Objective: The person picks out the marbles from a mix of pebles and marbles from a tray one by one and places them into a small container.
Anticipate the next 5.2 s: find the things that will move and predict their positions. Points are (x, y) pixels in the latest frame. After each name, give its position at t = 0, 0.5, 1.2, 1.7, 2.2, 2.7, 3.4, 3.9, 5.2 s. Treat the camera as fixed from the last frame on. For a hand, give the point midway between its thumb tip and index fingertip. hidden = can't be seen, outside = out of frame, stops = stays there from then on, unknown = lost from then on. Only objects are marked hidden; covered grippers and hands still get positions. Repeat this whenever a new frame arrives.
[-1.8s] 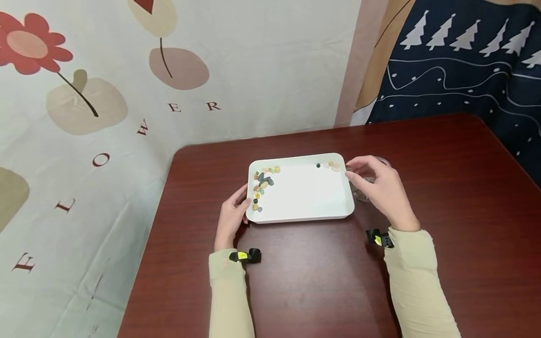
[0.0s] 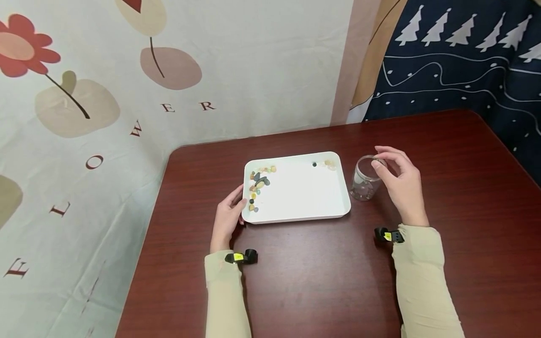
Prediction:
right hand: (368, 159) (365, 161) (362, 164) (362, 164) (362, 164) (362, 161) (358, 156) (344, 158) (292, 161)

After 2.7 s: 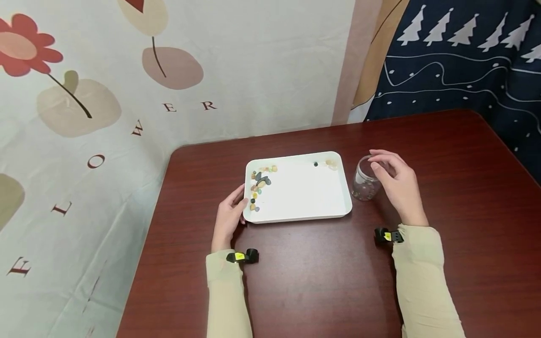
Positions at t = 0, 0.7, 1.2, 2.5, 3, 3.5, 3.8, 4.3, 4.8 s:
right hand: (364, 161) (360, 156) (346, 158) (293, 161) (281, 161) (273, 162) (272, 165) (267, 173) (262, 173)

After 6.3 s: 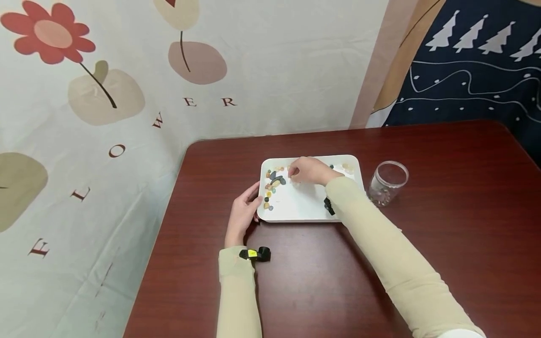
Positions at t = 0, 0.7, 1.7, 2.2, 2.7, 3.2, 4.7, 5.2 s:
yellowish glass marble: (291, 174) (300, 172) (341, 171) (368, 169) (385, 168) (405, 164) hidden hidden
right hand: (284, 179) (292, 174) (330, 174) (358, 170) (375, 168) (394, 164) (384, 171) (386, 169)

